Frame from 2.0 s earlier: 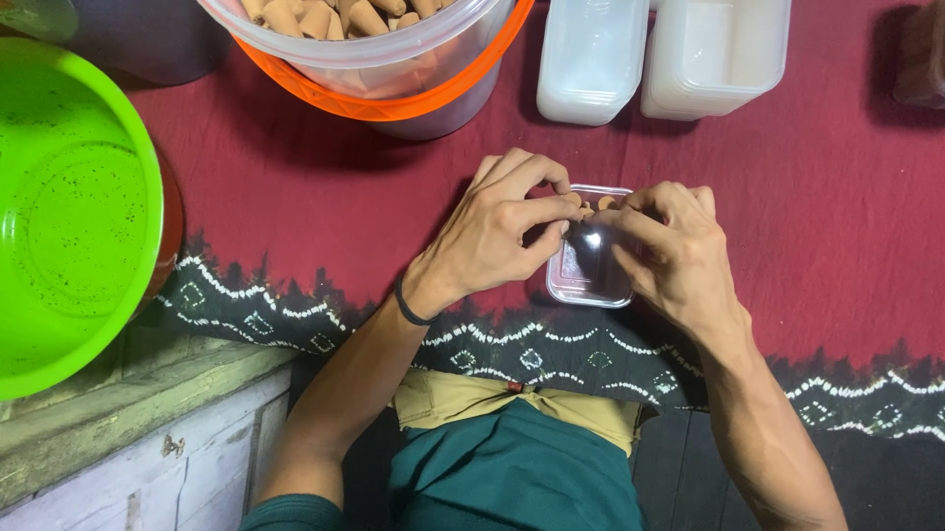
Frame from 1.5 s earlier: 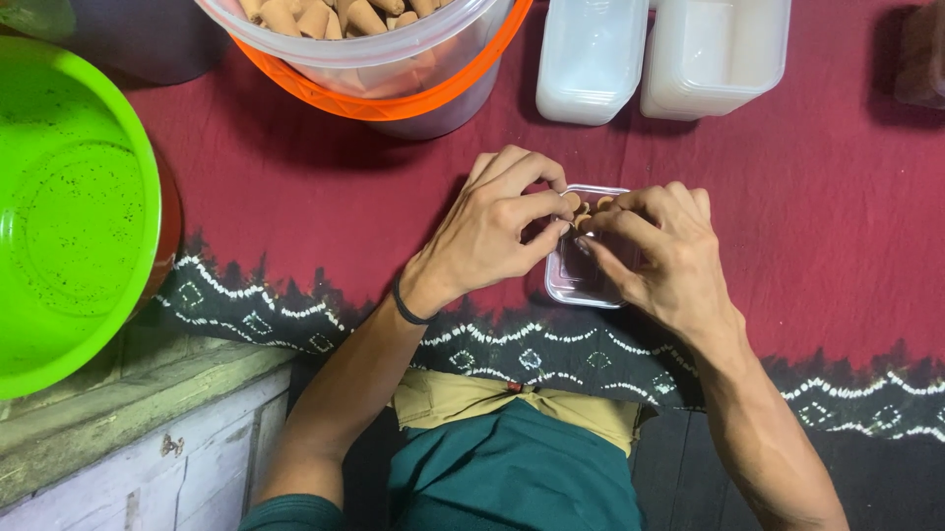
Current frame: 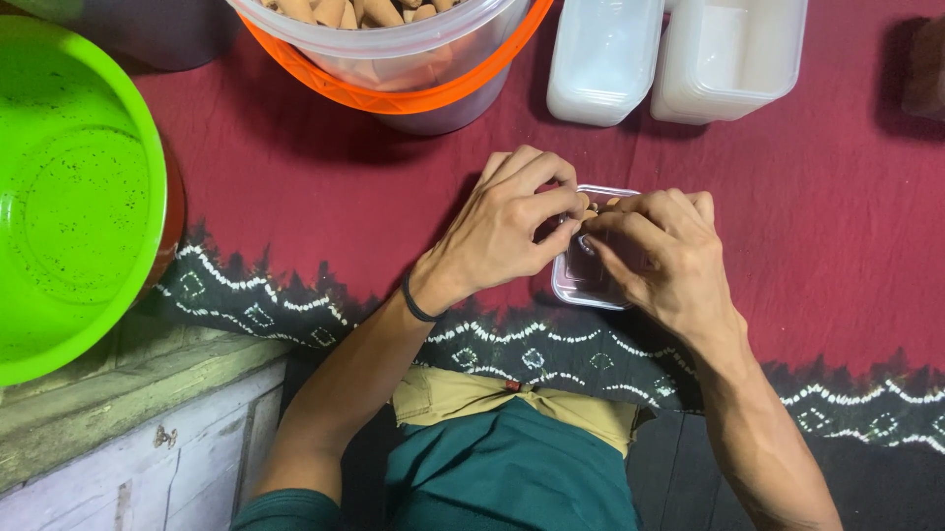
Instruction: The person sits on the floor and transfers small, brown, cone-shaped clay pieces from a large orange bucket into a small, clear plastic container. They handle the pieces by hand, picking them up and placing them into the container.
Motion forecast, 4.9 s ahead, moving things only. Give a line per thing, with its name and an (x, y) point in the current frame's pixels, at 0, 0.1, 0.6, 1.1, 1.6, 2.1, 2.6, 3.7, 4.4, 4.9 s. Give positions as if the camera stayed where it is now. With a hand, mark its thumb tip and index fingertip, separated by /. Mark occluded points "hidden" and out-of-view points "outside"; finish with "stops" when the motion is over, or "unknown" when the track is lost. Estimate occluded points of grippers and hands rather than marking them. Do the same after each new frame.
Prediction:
brown clay cone: (580, 204) (580, 203) (577, 210) (575, 216) (572, 223) stops
left hand: (570, 224)/(568, 221) (572, 223)/(569, 220) (573, 216)/(573, 215) (574, 214)/(573, 213) (572, 207)/(573, 207) (571, 194)/(573, 192) (417, 112)/(428, 87) outside outside outside
right hand: (593, 240)/(599, 228) (594, 240)/(599, 228) (597, 238)/(602, 227) (601, 240)/(604, 228) (598, 238)/(603, 226) (613, 228)/(618, 213) (633, 154)/(631, 145) outside outside outside

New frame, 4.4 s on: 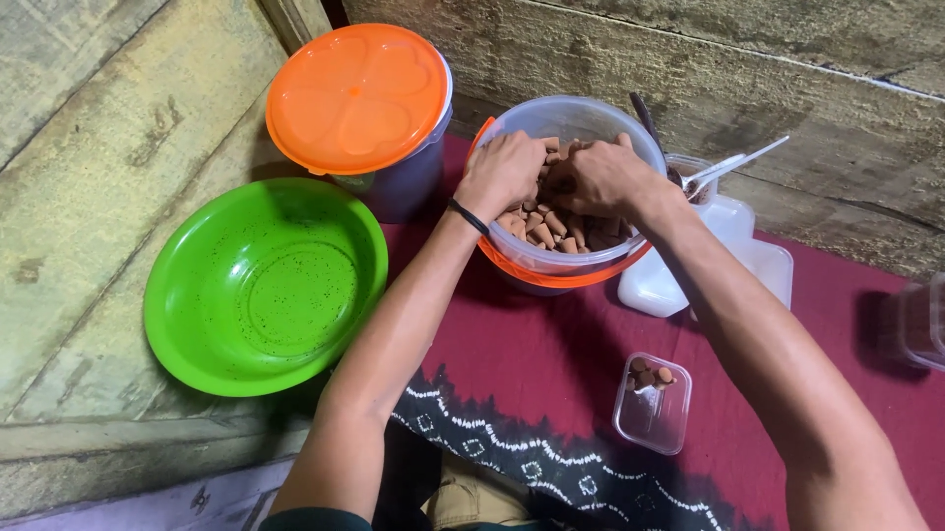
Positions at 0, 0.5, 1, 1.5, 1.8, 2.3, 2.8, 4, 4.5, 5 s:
brown clay cone: hidden hidden (531, 128) (537, 120) (530, 111) (533, 99) (634, 320) (668, 368) (676, 367) (663, 356)
brown clay cone: hidden hidden hidden hidden hidden hidden (690, 306) (711, 388) (695, 387) (697, 387)
left hand: (525, 187)/(527, 173) (527, 181)/(527, 182) (525, 123)/(534, 126) (523, 109)/(536, 114) (513, 105)/(525, 107) (513, 95)/(526, 96) (611, 316)/(627, 303) (668, 364)/(682, 361) (663, 367)/(661, 362) (658, 357)/(687, 349)
right hand: (558, 204)/(552, 192) (570, 191)/(569, 183) (578, 188)/(580, 186) (554, 190)/(534, 183) (515, 190)/(537, 180) (565, 186)/(579, 179) (684, 318)/(714, 316) (718, 391)/(724, 375) (697, 388)/(703, 375) (699, 386)/(705, 377)

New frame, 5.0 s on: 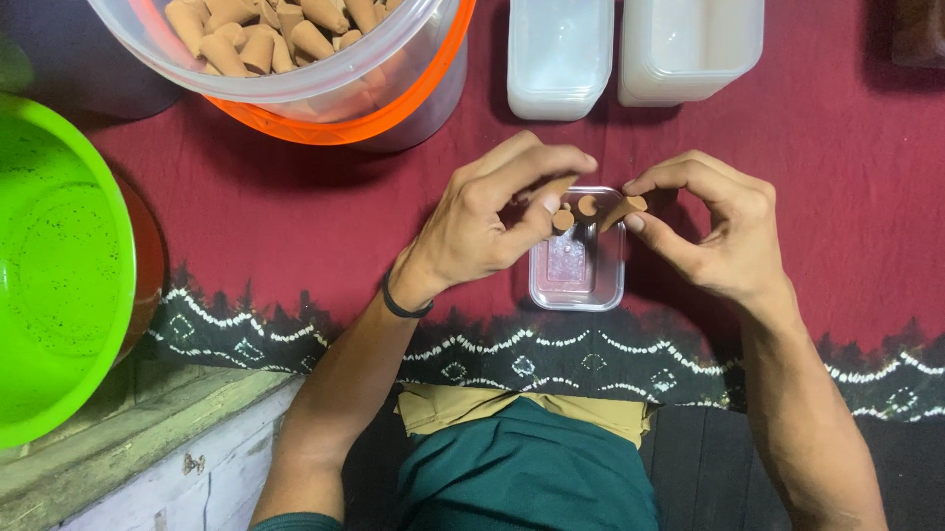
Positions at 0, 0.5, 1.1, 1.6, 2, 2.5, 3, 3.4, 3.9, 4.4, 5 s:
brown clay cone: (555, 189) (582, 219) hidden hidden hidden hidden hidden hidden (563, 214) stops
brown clay cone: (623, 211) (622, 217) (611, 224) (608, 227) (604, 229) (601, 227) (601, 228) (602, 222) hidden hidden hidden
left hand: (550, 191)/(586, 166) (594, 227)/(597, 211) (590, 233)/(602, 219) (594, 224)/(601, 229) (598, 218)/(585, 226) (588, 213)/(581, 218) (585, 216)/(582, 218) (586, 222)/(580, 227) (562, 187)/(566, 183) (567, 192)/(566, 187) (535, 202)/(544, 199)
right hand: (625, 209)/(631, 192) (615, 223)/(620, 203) (605, 231)/(611, 208) (603, 235)/(605, 209) (601, 238)/(603, 210) (599, 239)/(613, 209) (604, 238)/(618, 210) (604, 242)/(612, 216) (596, 249)/(604, 225) (599, 246)/(605, 228) (596, 237)/(605, 221)

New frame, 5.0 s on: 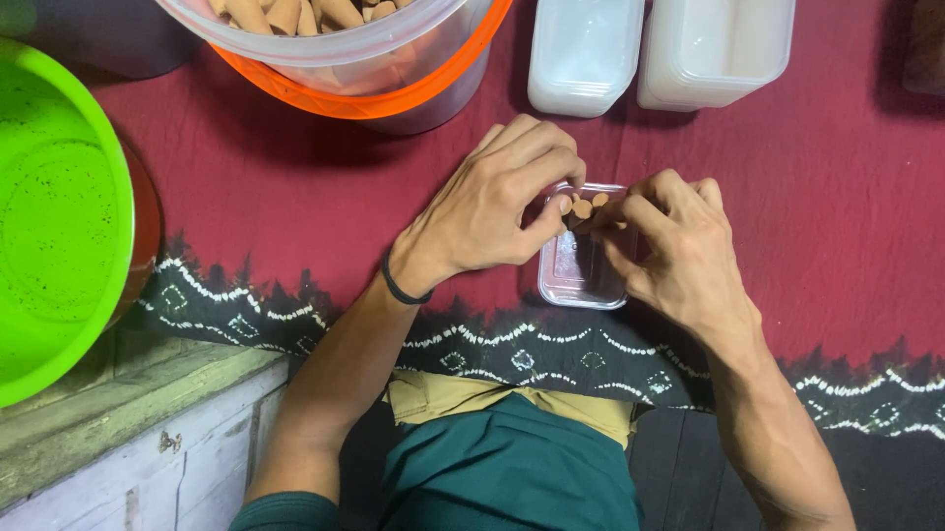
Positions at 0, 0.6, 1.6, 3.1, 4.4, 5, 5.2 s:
left hand: (556, 194)/(566, 192) (565, 185)/(573, 177) (543, 147)/(571, 133) outside outside outside outside
right hand: (606, 236)/(618, 220) (604, 236)/(618, 222) (612, 229)/(604, 203) (640, 145)/(637, 115) outside outside outside

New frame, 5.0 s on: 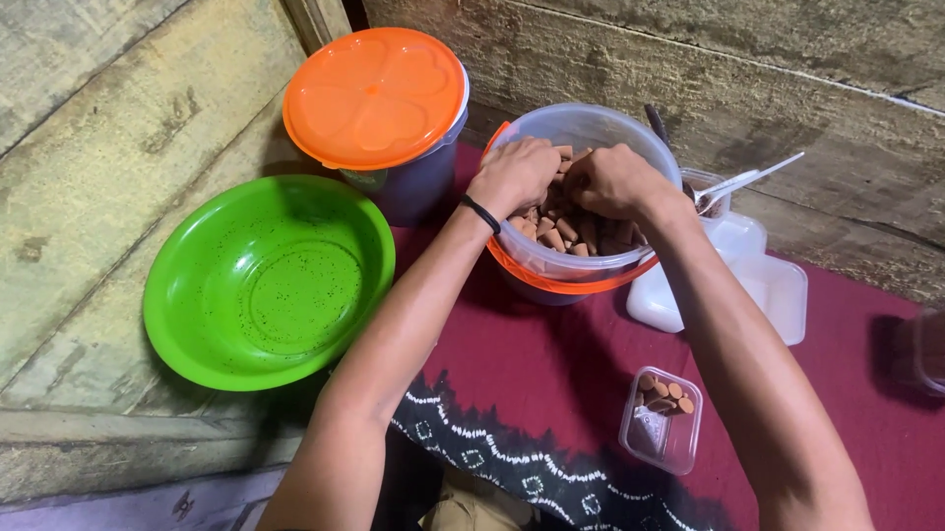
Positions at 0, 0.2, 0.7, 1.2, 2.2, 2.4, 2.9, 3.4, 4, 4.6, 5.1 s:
light brown clay cone: hidden hidden hidden hidden hidden hidden hidden hidden (630, 306) (685, 387) (674, 395)
brown clay cone: hidden hidden hidden hidden hidden hidden hidden hidden (763, 308) (721, 402) (704, 409)
left hand: (533, 185)/(543, 173) (531, 184)/(543, 174) (543, 183)/(550, 182) (536, 192)/(540, 180) (535, 201)/(543, 179) (554, 193)/(555, 170) (552, 171)/(545, 167) (543, 149)/(542, 150) (602, 303)/(616, 297) (681, 369)/(690, 369) (671, 382)/(678, 379)
right hand: (574, 194)/(564, 191) (577, 191)/(569, 189) (578, 198)/(573, 191) (580, 206)/(586, 196) (572, 202)/(591, 191) (578, 207)/(582, 199) (573, 190)/(576, 186) (565, 190)/(574, 187) (754, 310)/(798, 313) (730, 408)/(739, 401) (715, 413)/(723, 411)

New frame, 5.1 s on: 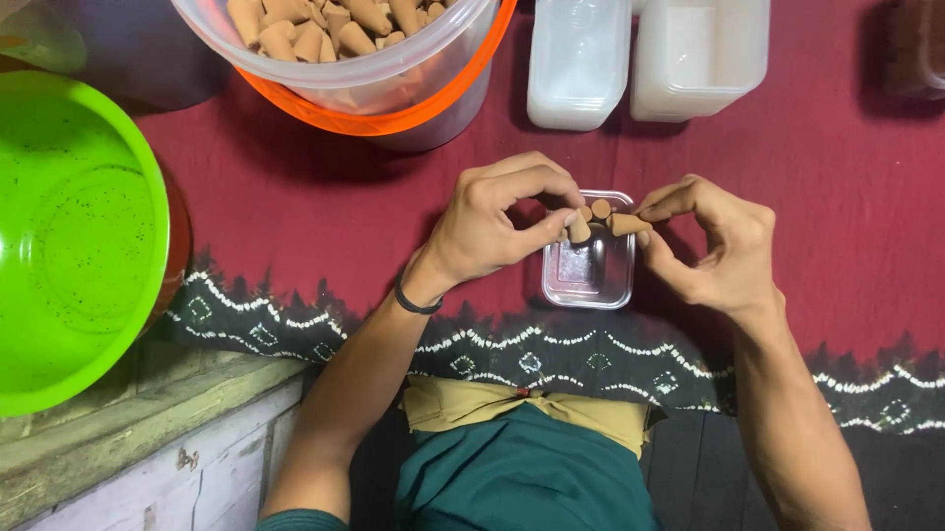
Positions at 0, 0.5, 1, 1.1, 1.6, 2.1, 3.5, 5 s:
light brown clay cone: (577, 227) (578, 209) (563, 185) (562, 186) (560, 187) (562, 188) (561, 186) (611, 214)
brown clay cone: (629, 224) (612, 242) (576, 254) (572, 254) hidden hidden hidden hidden
left hand: (572, 209)/(577, 203) (563, 189)/(558, 185) (544, 170)/(539, 166) (543, 170)/(537, 167) (542, 170)/(536, 169) (545, 171)/(539, 171) (543, 169)/(537, 169) (585, 209)/(577, 204)
right hand: (644, 225)/(653, 220) (624, 244)/(631, 237) (591, 263)/(609, 250) (587, 260)/(603, 252) (564, 257)/(584, 255) (567, 253)/(592, 257) (568, 264)/(583, 244) (620, 228)/(636, 197)

